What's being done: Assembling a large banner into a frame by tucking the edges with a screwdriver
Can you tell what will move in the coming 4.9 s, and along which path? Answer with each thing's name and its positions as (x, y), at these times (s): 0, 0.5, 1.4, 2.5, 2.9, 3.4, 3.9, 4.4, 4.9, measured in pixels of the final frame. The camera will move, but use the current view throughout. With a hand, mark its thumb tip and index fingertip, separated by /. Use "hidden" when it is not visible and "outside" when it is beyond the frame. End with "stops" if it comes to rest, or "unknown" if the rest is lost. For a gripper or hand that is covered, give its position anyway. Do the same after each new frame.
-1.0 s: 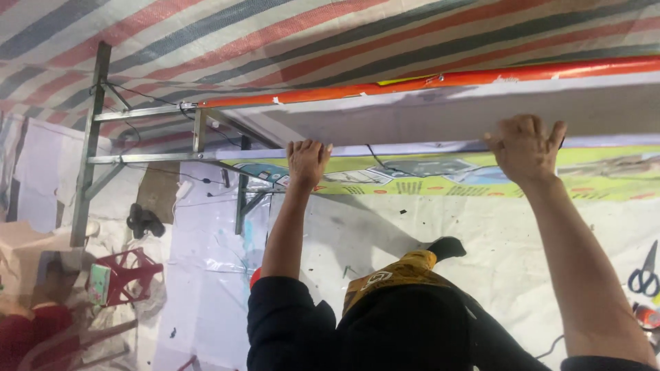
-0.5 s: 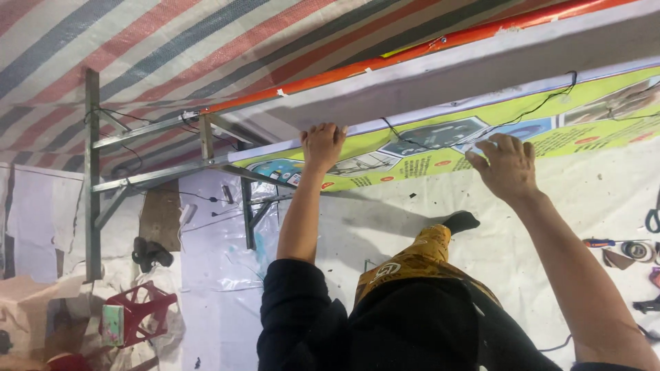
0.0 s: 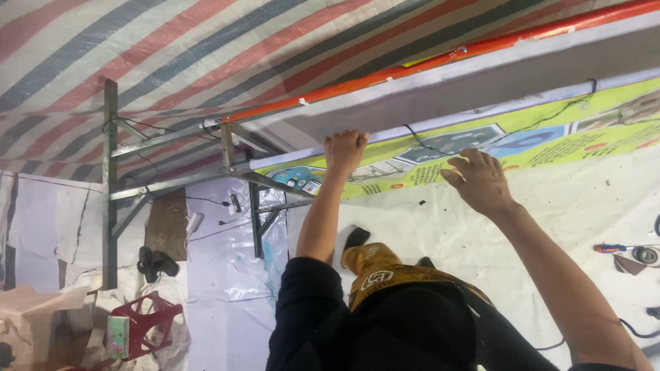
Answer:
large metal sign frame with printed banners: (433, 115) (411, 110) (371, 110) (361, 107) (362, 106) (367, 108) (359, 106) (364, 105) (384, 109)
left hand: (366, 135)/(358, 142) (341, 132)/(339, 113) (303, 160)/(295, 161) (247, 142)/(232, 120) (240, 141)/(227, 123) (225, 121)/(219, 115) (238, 129)/(233, 111) (243, 137)/(231, 116) (264, 172)/(260, 162)
right hand: (444, 174)/(450, 162) (360, 143)/(365, 137) (350, 138)/(361, 145) (300, 146)/(304, 131) (279, 108)/(289, 105) (283, 109)/(294, 108) (274, 108)/(292, 108) (273, 167)/(282, 162) (268, 158)/(267, 146)

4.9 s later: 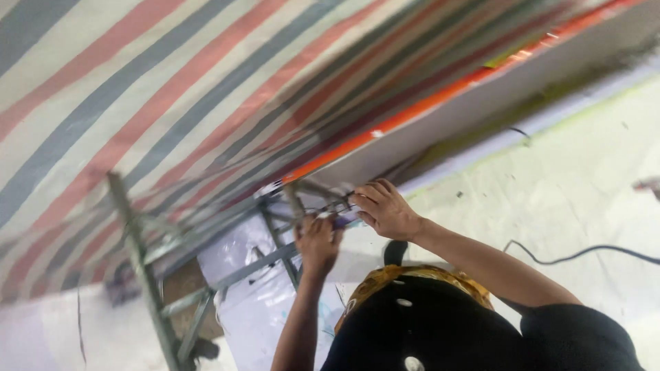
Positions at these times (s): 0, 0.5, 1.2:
large metal sign frame with printed banners: (485, 122) (468, 122) (530, 91)
left hand: (344, 227)/(333, 216) (338, 218)/(320, 211) (429, 170)/(400, 172)
right hand: (357, 213)/(354, 200) (567, 218)/(568, 234) outside

